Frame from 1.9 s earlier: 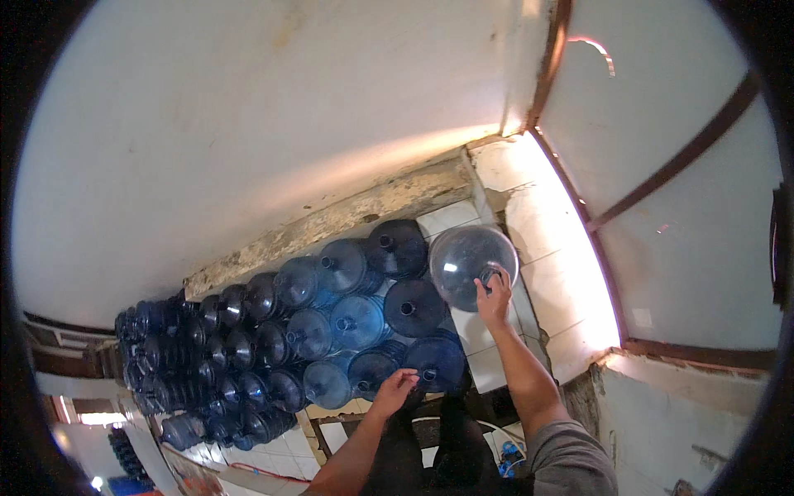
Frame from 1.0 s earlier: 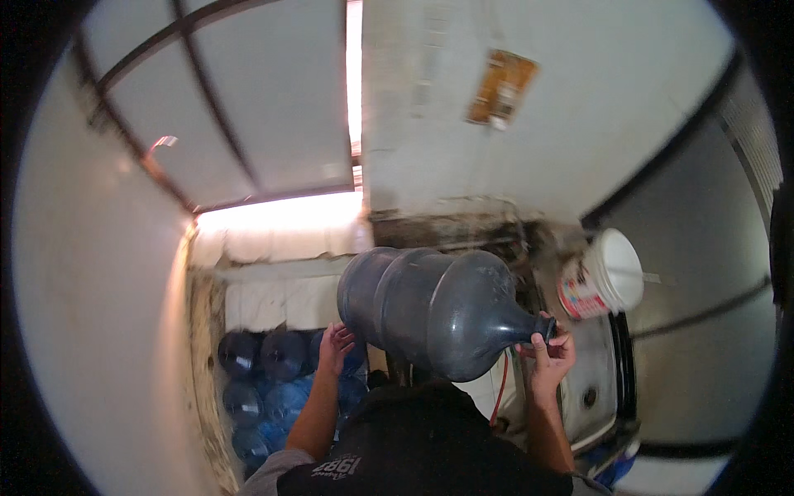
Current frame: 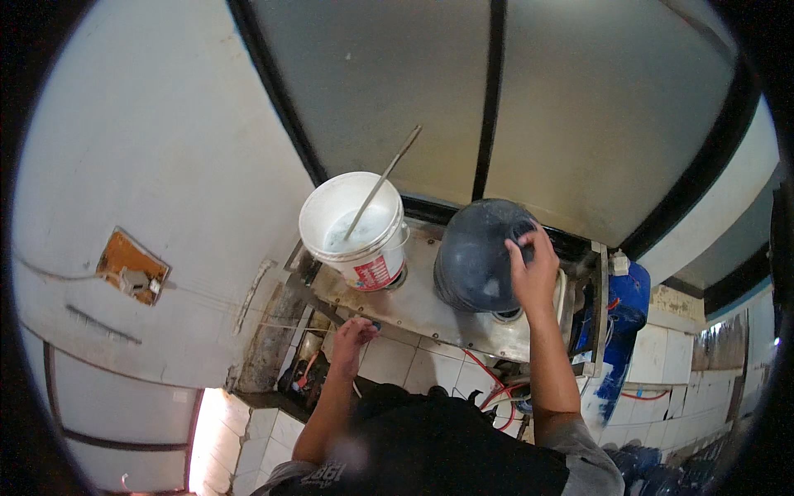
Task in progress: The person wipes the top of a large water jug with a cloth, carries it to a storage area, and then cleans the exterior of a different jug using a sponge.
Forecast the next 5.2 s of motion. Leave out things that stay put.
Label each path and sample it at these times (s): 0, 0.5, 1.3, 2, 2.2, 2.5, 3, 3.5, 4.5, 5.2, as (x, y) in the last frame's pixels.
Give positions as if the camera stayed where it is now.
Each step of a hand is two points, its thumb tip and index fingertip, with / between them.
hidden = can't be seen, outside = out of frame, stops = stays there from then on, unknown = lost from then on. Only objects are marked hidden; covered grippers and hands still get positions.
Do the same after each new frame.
large blue-grey water jug: (484, 257) (477, 232) (479, 230) (479, 230) (479, 230) (483, 234) (482, 250) (482, 247) (471, 228) (479, 227)
white water hose: (562, 298) (562, 298) (576, 297) (565, 246) (570, 244) (564, 247) (538, 277) (539, 295) (517, 269) (526, 251)
left hand: (360, 322)/(367, 325) (422, 253)/(427, 255) (404, 256)/(410, 261) (438, 225)/(435, 224) (476, 206)/(459, 182) (509, 196)/(509, 176) (508, 221)/(508, 194) (487, 259)/(476, 195) (476, 225)/(445, 184) (500, 197)/(481, 167)
right hand: (511, 244)/(523, 242) (519, 234)/(531, 217) (576, 305)/(572, 309) (585, 277)/(577, 270) (594, 294)/(590, 275) (583, 310)/(583, 291) (542, 345)/(550, 323) (549, 354)/(554, 334) (536, 327)/(538, 305) (541, 311)/(544, 291)

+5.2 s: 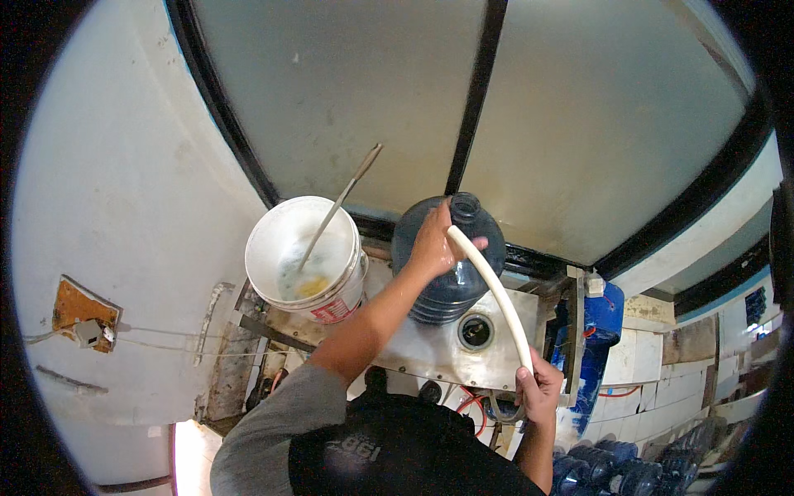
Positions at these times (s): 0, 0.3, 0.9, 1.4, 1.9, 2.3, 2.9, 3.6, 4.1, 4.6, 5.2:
large blue-grey water jug: (447, 260) (445, 259) (442, 271) (442, 274) (440, 271) (445, 272) (436, 276) (443, 271) (458, 261) (449, 255) (439, 253)
white water hose: (501, 295) (515, 284) (497, 293) (508, 301) (487, 320) (488, 305) (496, 305) (486, 306) (510, 297) (504, 298) (499, 300)
left hand: (474, 234)/(453, 197) (480, 210)/(472, 196) (485, 230)/(477, 208) (485, 243)/(479, 225) (412, 254)/(394, 232) (457, 262)/(467, 221) (459, 264)/(448, 223) (419, 263)/(410, 226) (510, 241)/(509, 216) (485, 225)/(472, 194) (408, 238)/(393, 217)
right hand: (519, 368)/(522, 344) (528, 364)/(531, 339) (515, 372)/(519, 346) (523, 386)/(529, 359) (506, 391)/(510, 368) (508, 382)/(512, 357) (514, 385)/(518, 360) (507, 381)/(510, 356) (524, 382)/(529, 357) (520, 382)/(523, 358) (517, 379)/(520, 355)

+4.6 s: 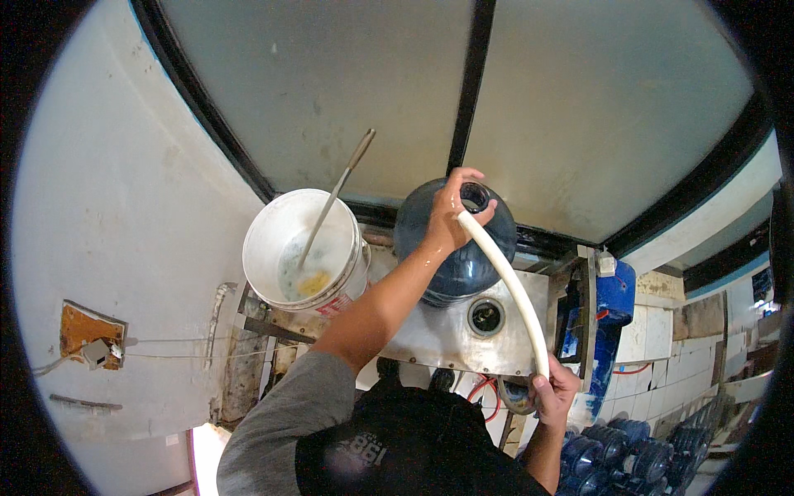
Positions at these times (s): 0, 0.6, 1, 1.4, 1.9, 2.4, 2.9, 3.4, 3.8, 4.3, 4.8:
large blue-grey water jug: (455, 242) (447, 238) (451, 241) (440, 245) (435, 244) (465, 238) (457, 257) (472, 276) (478, 266) (476, 273) (471, 284)
white water hose: (516, 286) (511, 289) (511, 267) (511, 267) (496, 286) (531, 292) (504, 322) (543, 329) (530, 316) (478, 311) (559, 321)
left hand: (492, 209)/(477, 177) (411, 225)/(394, 205) (480, 198)/(472, 177) (471, 229)/(451, 184) (407, 233)/(378, 217) (480, 193)/(466, 179) (394, 232)/(389, 228) (393, 264)/(400, 269) (444, 240)/(426, 221) (431, 259)/(419, 235) (396, 308)/(396, 275)
right hand: (535, 376)/(537, 350) (532, 372)/(534, 347) (532, 350)/(535, 324) (530, 354)/(533, 327) (517, 364)/(521, 338) (543, 376)/(548, 351) (526, 390)/(527, 367) (542, 377)/(546, 362) (536, 369)/(538, 353) (496, 360)/(496, 339) (554, 367)/(555, 355)

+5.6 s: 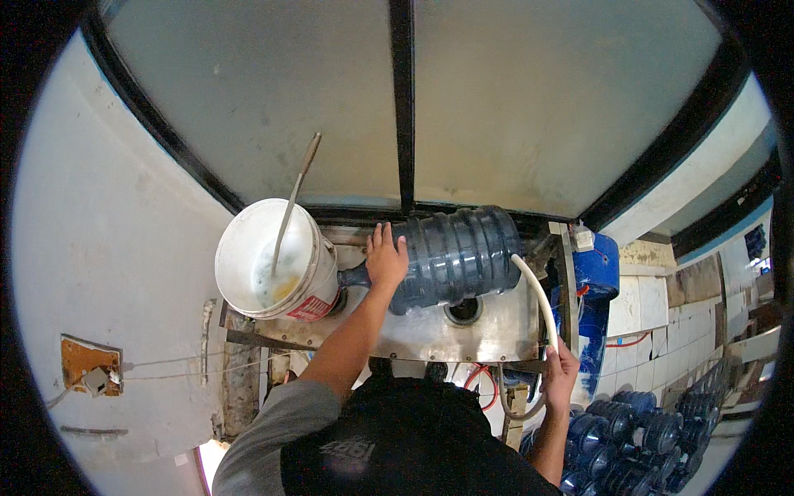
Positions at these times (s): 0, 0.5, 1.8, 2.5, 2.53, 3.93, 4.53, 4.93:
large blue-grey water jug: (440, 259) (445, 263) (446, 274) (455, 274) (455, 272) (446, 270) (445, 269) (436, 266)
white water hose: (545, 304) (546, 260) (542, 293) (462, 310) (464, 311) (552, 285) (481, 298) (554, 298)
left hand: (403, 239)/(387, 223) (397, 247)/(388, 230) (377, 325)/(369, 312) (418, 262)/(397, 237) (421, 261)/(400, 237) (401, 266)/(396, 243) (372, 299)/(368, 264) (354, 284)/(353, 260)
right hand: (548, 347)/(547, 336) (552, 296)/(548, 286) (550, 335)/(548, 322) (496, 362)/(494, 340) (498, 362)/(496, 340) (551, 326)/(557, 309) (501, 344)/(504, 321) (564, 344)/(563, 327)

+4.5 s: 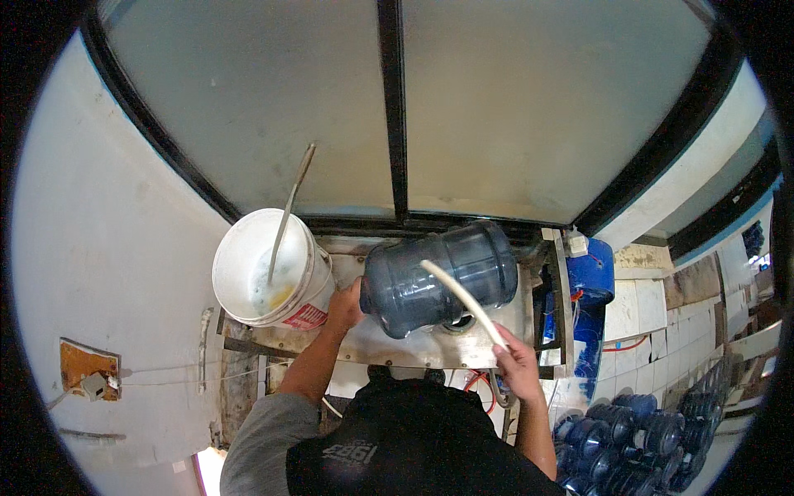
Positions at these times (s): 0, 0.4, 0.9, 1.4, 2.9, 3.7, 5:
large blue-grey water jug: (438, 278) (429, 275) (428, 271) (432, 273) (432, 273) (432, 266) (376, 262)
white water hose: (473, 305) (550, 302) (544, 284) (554, 296) (537, 290) (498, 315) (498, 315)
left hand: (366, 309)/(361, 274) (348, 294)/(346, 270) (378, 258)/(360, 243) (504, 363)/(507, 358) (480, 308)/(485, 317) (353, 268)/(348, 265) (298, 307)/(289, 290)
right hand: (493, 350)/(495, 327) (557, 348)/(555, 332) (549, 316)/(547, 301) (547, 331)/(543, 315) (528, 327)/(539, 309) (518, 248)/(517, 245) (277, 286)/(274, 287)

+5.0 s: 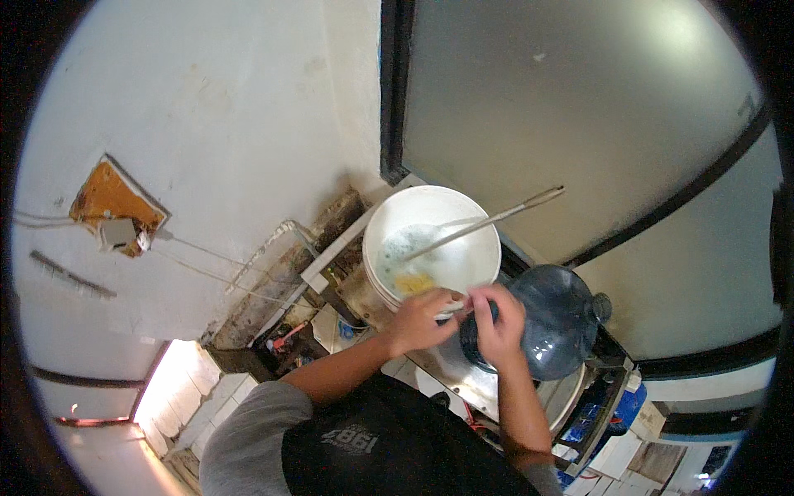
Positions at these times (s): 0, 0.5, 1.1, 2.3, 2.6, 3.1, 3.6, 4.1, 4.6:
large blue-grey water jug: (543, 322) (543, 322) (543, 322) (546, 323) (548, 323) (555, 317) (565, 327) stops
yellow sponge: (414, 284) (420, 288) (425, 293) (589, 332) (562, 341) (574, 322) (602, 313) (600, 313) (603, 304)
left hand: (460, 318)/(459, 295) (416, 261)/(412, 251) (411, 249)/(408, 243) (537, 318)/(551, 289) (541, 326)/(554, 294) (608, 310)/(608, 292) (601, 290)/(590, 285) (598, 274)/(601, 272) (602, 276)/(609, 285)
right hand: (477, 299)/(472, 296) (410, 293)/(410, 289) (416, 281)/(417, 273) (596, 338)/(615, 322) (582, 333)/(592, 333) (590, 317)/(599, 303) (616, 296)/(601, 288) stops

